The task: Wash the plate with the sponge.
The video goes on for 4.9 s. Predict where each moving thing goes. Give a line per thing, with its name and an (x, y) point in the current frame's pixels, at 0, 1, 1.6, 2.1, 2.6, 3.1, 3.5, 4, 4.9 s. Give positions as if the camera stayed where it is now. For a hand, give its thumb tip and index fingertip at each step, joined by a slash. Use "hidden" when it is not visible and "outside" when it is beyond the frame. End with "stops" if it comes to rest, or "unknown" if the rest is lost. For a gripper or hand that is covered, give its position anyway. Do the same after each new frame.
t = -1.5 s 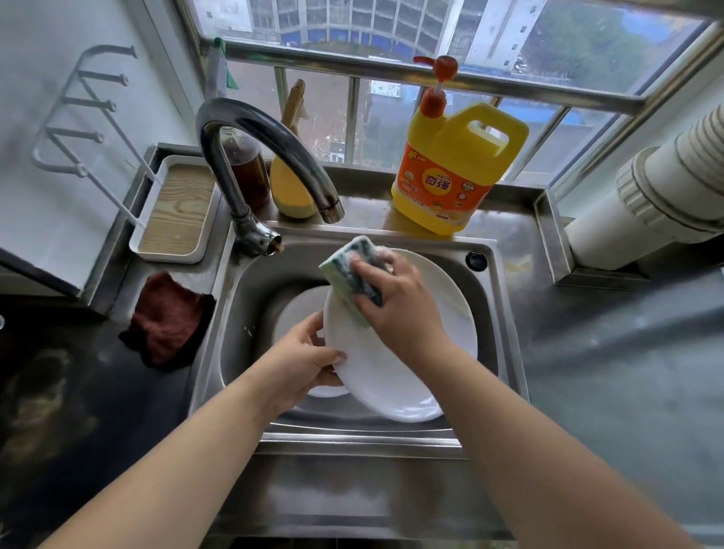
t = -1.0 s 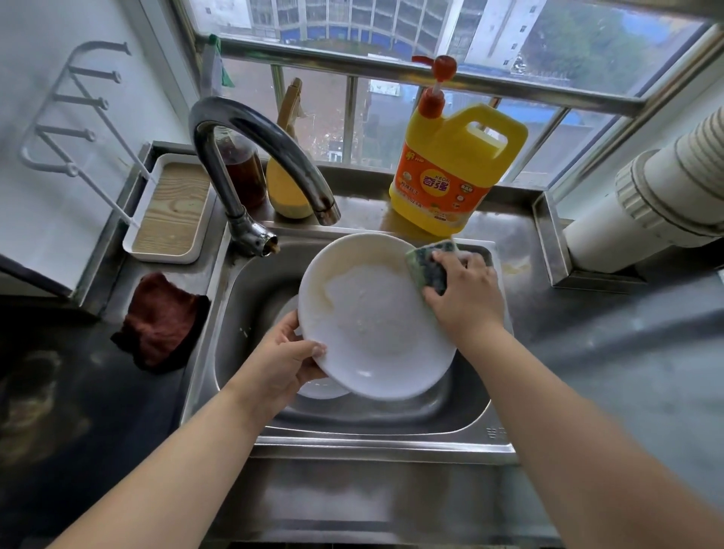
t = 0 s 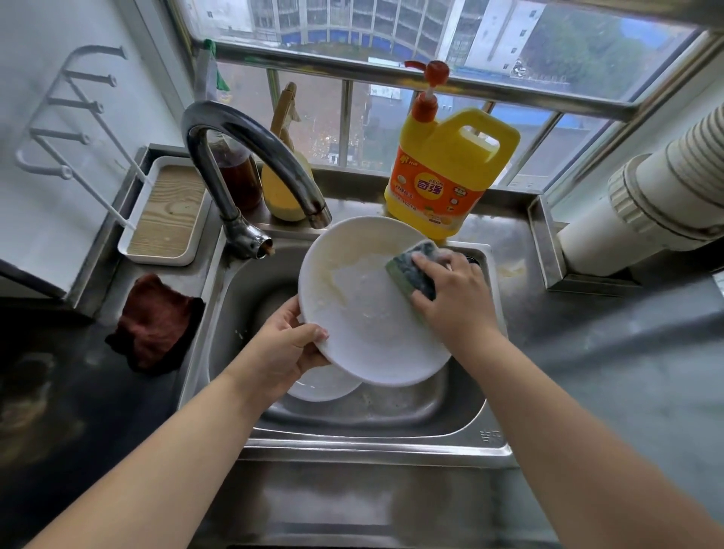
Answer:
white plate: (379, 301) (371, 331) (364, 297) (360, 303) (363, 313) (375, 335) (374, 348) (359, 309) (374, 326)
green sponge: (414, 271) (387, 298) (388, 276) (387, 297) (350, 338) (398, 264) (426, 323) (369, 349) (391, 258)
left hand: (336, 335)/(337, 297) (296, 326)/(321, 298) (301, 281)/(326, 273) (329, 344)/(327, 314) (325, 345)/(319, 296) (328, 365)/(329, 308) (325, 358)/(323, 308) (308, 308)/(309, 283) (326, 339)/(329, 291)
right hand: (412, 285)/(418, 247) (400, 298)/(419, 233) (411, 294)/(423, 276) (405, 311)/(452, 290) (354, 365)/(337, 318) (401, 287)/(395, 254) (420, 340)/(425, 301) (374, 374)/(359, 338) (390, 277)/(396, 243)

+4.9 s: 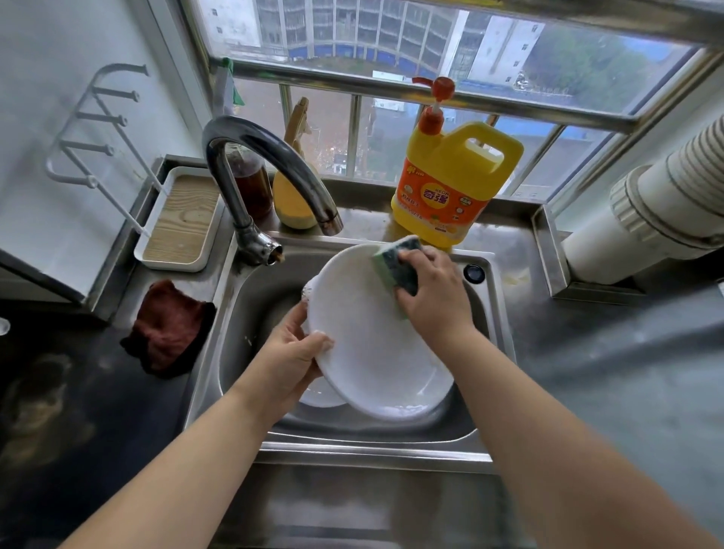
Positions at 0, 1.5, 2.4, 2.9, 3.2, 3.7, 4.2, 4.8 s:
white plate: (382, 331) (332, 315) (363, 328) (379, 341) (394, 344) (379, 339) (367, 339) (383, 317)
green sponge: (398, 265) (450, 364) (411, 383) (426, 308) (382, 276) (391, 265) (397, 269) (454, 283)
left hand: (336, 342)/(338, 296) (276, 309)/(286, 297) (356, 392)/(359, 357) (348, 312)/(362, 318) (358, 302)/(374, 304) (337, 299)/(352, 305) (317, 303)/(335, 310) (334, 332)/(330, 322)
right hand: (397, 284)/(403, 251) (446, 378)/(440, 289) (411, 393)/(393, 342) (420, 320)/(431, 258) (380, 294)/(383, 252) (382, 282)/(395, 241) (388, 277)/(406, 243) (437, 290)/(458, 256)

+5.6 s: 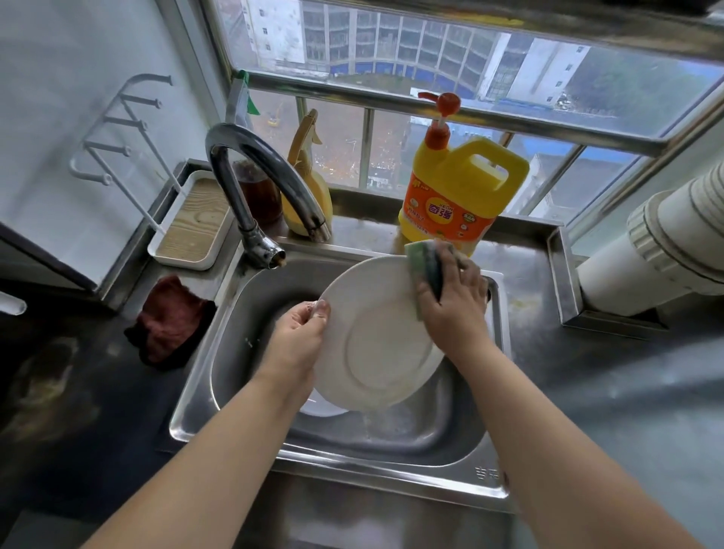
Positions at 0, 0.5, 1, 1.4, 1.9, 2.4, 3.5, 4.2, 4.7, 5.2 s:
white plate: (377, 333) (372, 327) (348, 321) (348, 318) (346, 343) (336, 333) (340, 315) (348, 341) (343, 330) (337, 330)
green sponge: (427, 273) (411, 273) (411, 275) (433, 300) (385, 281) (386, 283) (420, 321) (384, 273) (419, 299) (375, 348)
left hand: (327, 300)/(341, 313) (321, 299)/(334, 310) (288, 299)/(299, 308) (283, 317)/(301, 313) (318, 294)/(328, 306) (302, 296)/(310, 310) (277, 311)/(298, 305) (309, 295)/(320, 303) (293, 292)/(307, 297) (283, 291)/(296, 295)
right hand: (418, 273)/(439, 238) (401, 274)/(427, 238) (400, 278)/(425, 250) (415, 297)/(447, 269) (365, 292)/(392, 244) (366, 288)/(403, 248) (410, 314)/(444, 301) (364, 288)/(387, 237) (405, 302)/(434, 271) (374, 373)/(368, 328)

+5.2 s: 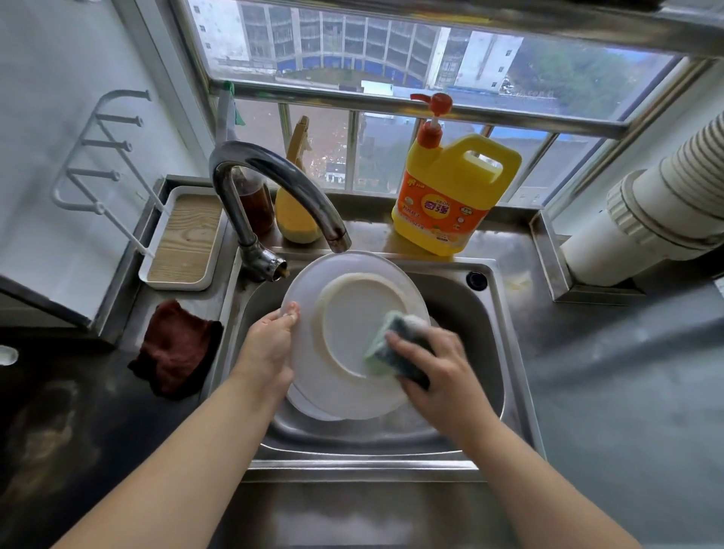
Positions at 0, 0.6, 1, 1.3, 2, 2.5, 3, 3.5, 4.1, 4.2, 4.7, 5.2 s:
white plate: (355, 335) (347, 338) (361, 340) (337, 340) (329, 334) (332, 345) (331, 350) (338, 358) (338, 344) (341, 335) (329, 340) (333, 352)
green sponge: (397, 348) (375, 356) (360, 296) (385, 351) (385, 351) (330, 345) (422, 325) (436, 322) (401, 337) (401, 344) (417, 388) (414, 376)
left hand: (296, 303)/(310, 306) (287, 305)/(301, 308) (297, 310)/(313, 314) (277, 314)/(292, 314) (274, 307)/(288, 309) (277, 307)/(294, 313) (273, 314)/(290, 314) (292, 323)/(307, 320) (298, 312)/(292, 307) (295, 330)/(304, 340) (291, 377)/(296, 360) (292, 387)/(293, 365)
right hand: (399, 372)/(388, 329) (378, 384)/(357, 347) (356, 314)/(353, 270) (389, 377)/(367, 341) (387, 374)/(370, 337) (334, 373)/(313, 336) (413, 334)/(425, 289) (432, 317)/(410, 298) (383, 337)/(396, 303) (383, 345)/(400, 308) (398, 392)/(413, 336) (400, 378)/(421, 354)

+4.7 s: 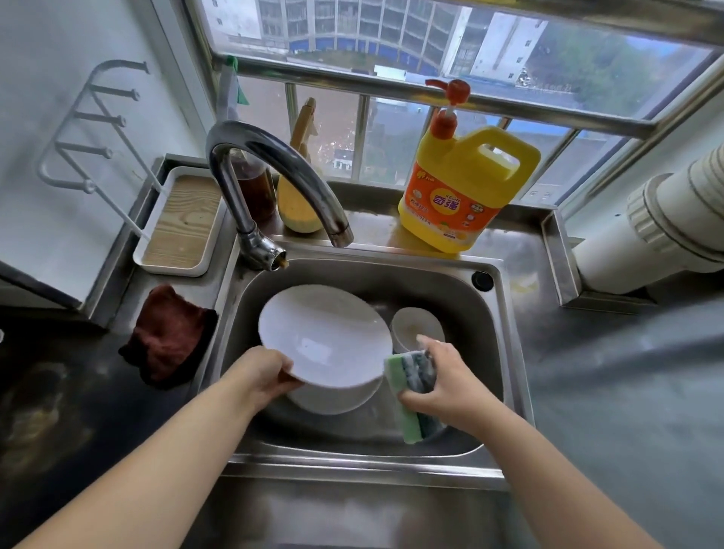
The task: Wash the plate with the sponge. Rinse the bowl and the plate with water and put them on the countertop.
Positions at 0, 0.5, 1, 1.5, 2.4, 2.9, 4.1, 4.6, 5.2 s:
white plate: (326, 336) (329, 352) (324, 356) stops
green sponge: (414, 391) (413, 379) (390, 259) (377, 234) (379, 241) stops
left hand: (285, 370)/(292, 353) (287, 380)/(289, 357) (283, 373)/(282, 373) (284, 312)/(290, 311) (289, 262)/(295, 268) (296, 323)/(311, 326) (335, 296)/(368, 298) (352, 306)/(363, 309) (356, 295)/(370, 295)
right hand: (394, 394)/(414, 335) (398, 378)/(420, 354) (382, 265)/(395, 254) (370, 235)/(382, 219) (383, 358)/(380, 353) (356, 306)/(348, 304) (399, 315)/(368, 310) (347, 288)/(333, 298) (355, 280)/(344, 288)

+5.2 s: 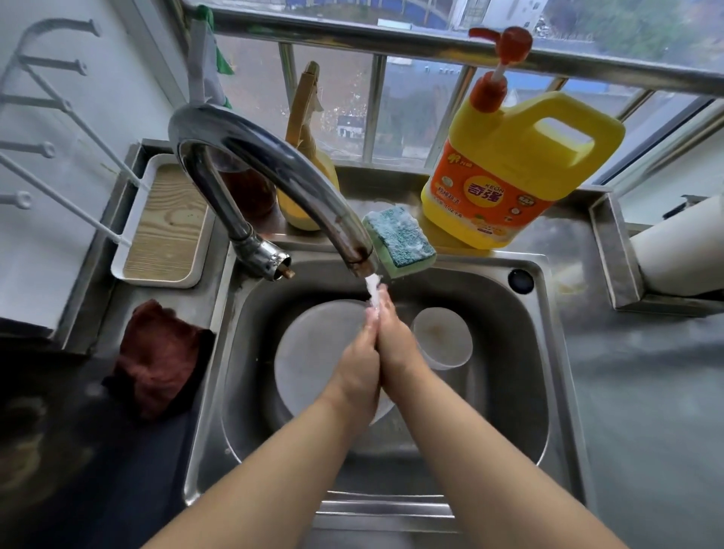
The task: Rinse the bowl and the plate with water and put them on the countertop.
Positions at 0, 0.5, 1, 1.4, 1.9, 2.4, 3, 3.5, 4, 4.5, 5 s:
small white bowl: (441, 337) (441, 337) (441, 337) (440, 337) (450, 335) (405, 325) (374, 347) (388, 344) (338, 341) (373, 339) (389, 342)
left hand: (376, 312)/(391, 306) (378, 339)/(378, 348) (375, 377)/(374, 355) (363, 375)/(362, 359) (352, 377)/(351, 362) (352, 349)/(344, 343) (343, 345)/(361, 347) (360, 348)/(363, 342) (351, 358)/(315, 313) (340, 354)/(344, 333) (381, 355)/(377, 339)
right hand: (373, 291)/(359, 296) (392, 313)/(366, 343) (401, 354)/(406, 360) (447, 359)/(444, 364) (456, 362)/(461, 361) (426, 353)/(427, 339) (411, 343)/(391, 360) (422, 347)/(403, 348) (417, 363)/(401, 371) (409, 348)/(394, 349) (406, 314)/(400, 341)

